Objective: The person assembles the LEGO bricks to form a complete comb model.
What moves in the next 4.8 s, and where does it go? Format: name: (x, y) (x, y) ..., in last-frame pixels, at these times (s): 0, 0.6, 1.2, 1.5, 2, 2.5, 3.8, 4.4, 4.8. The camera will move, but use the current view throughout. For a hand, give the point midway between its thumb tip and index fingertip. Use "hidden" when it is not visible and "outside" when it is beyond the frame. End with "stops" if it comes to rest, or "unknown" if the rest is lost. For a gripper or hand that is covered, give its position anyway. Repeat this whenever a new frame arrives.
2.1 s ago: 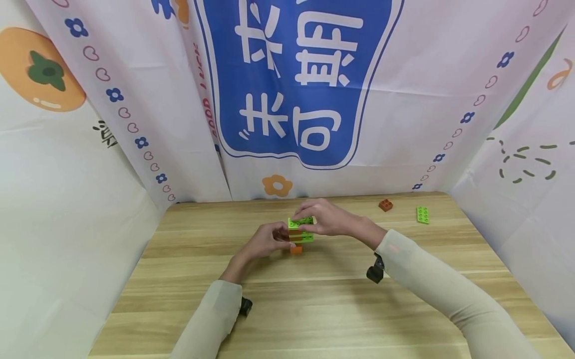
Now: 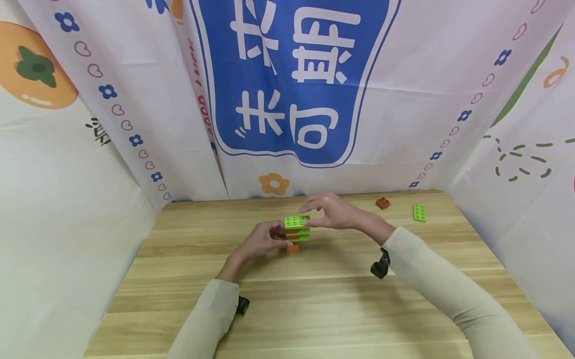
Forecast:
right hand: (293, 220) (312, 210) (333, 209) (346, 206) (361, 204) (368, 205) (374, 204) (371, 206) (370, 208)

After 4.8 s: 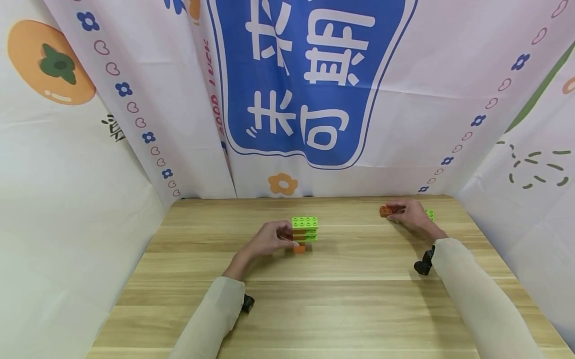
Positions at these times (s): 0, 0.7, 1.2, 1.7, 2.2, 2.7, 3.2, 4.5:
orange square LEGO brick: (385, 210) (378, 209) (365, 207) (352, 207) (337, 208) (322, 210) (309, 212) (301, 217)
right hand: (378, 211) (371, 209) (359, 208) (345, 208) (330, 210) (315, 212) (301, 215) (290, 217)

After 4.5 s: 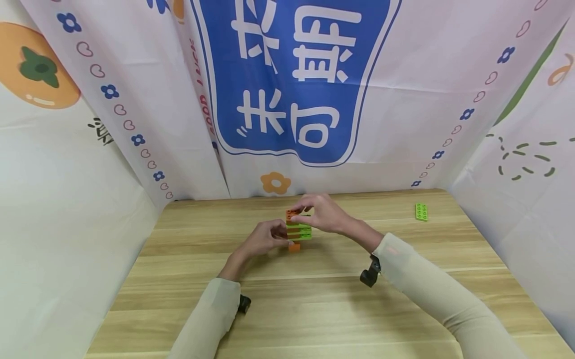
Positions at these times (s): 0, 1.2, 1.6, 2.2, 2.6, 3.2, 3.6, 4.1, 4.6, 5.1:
right hand: (282, 216) (282, 217) (282, 216) (302, 214) (318, 214) (337, 216) (351, 214) (368, 211) (384, 211) (395, 212)

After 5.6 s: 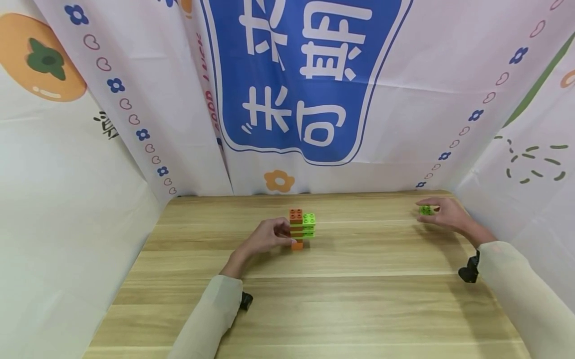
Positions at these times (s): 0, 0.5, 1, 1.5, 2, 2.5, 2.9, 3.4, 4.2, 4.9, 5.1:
lime green LEGO plate: (426, 210) (425, 211) (423, 212) (415, 213) (410, 215) (410, 216) (409, 217) (402, 218) (391, 216) (379, 214) (375, 213)
right hand: (408, 211) (410, 211) (408, 212) (401, 213) (399, 215) (399, 217) (397, 218) (391, 218) (379, 216) (366, 215) (361, 213)

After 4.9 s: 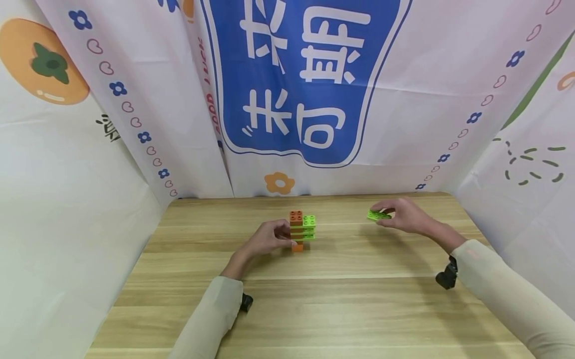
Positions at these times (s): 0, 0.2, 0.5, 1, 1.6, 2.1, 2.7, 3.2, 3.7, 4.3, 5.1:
lime green LEGO plate: (378, 215) (374, 215) (367, 214) (354, 213) (340, 212) (328, 211) (315, 211) (308, 212) (303, 212) stops
right hand: (366, 217) (361, 215) (354, 215) (342, 215) (327, 215) (315, 214) (302, 214) (294, 216) (289, 215) stops

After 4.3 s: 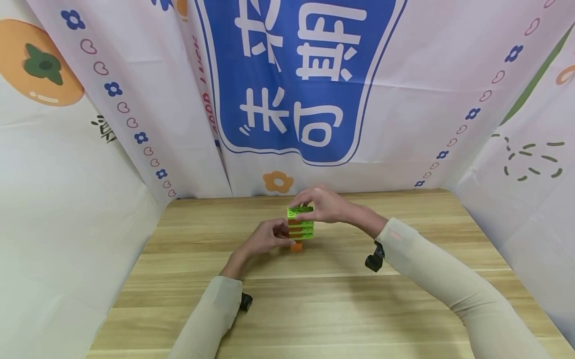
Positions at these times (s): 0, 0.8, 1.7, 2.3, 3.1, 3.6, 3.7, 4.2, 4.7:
orange and green LEGO comb assembly: (297, 234) (298, 235) (298, 235) (297, 235) (298, 232) (297, 229) (297, 227) (298, 223) (300, 217)
lime green LEGO plate: (301, 225) (302, 226) (301, 226) (301, 225) (302, 223) (301, 217) (300, 215) (301, 206) (304, 199)
orange square LEGO brick: (294, 221) (295, 222) (294, 223) (294, 221) (295, 219) (295, 213) (294, 211) (296, 201) (299, 194)
lime green LEGO plate: (300, 211) (300, 214) (301, 214) (300, 213) (301, 209) (300, 204) (300, 202) (301, 194) (304, 189)
left hand: (286, 238) (287, 237) (286, 237) (286, 237) (287, 236) (287, 232) (287, 231) (288, 223) (288, 218)
right hand: (284, 215) (286, 216) (285, 216) (288, 216) (295, 217) (295, 212) (295, 210) (298, 203) (300, 197)

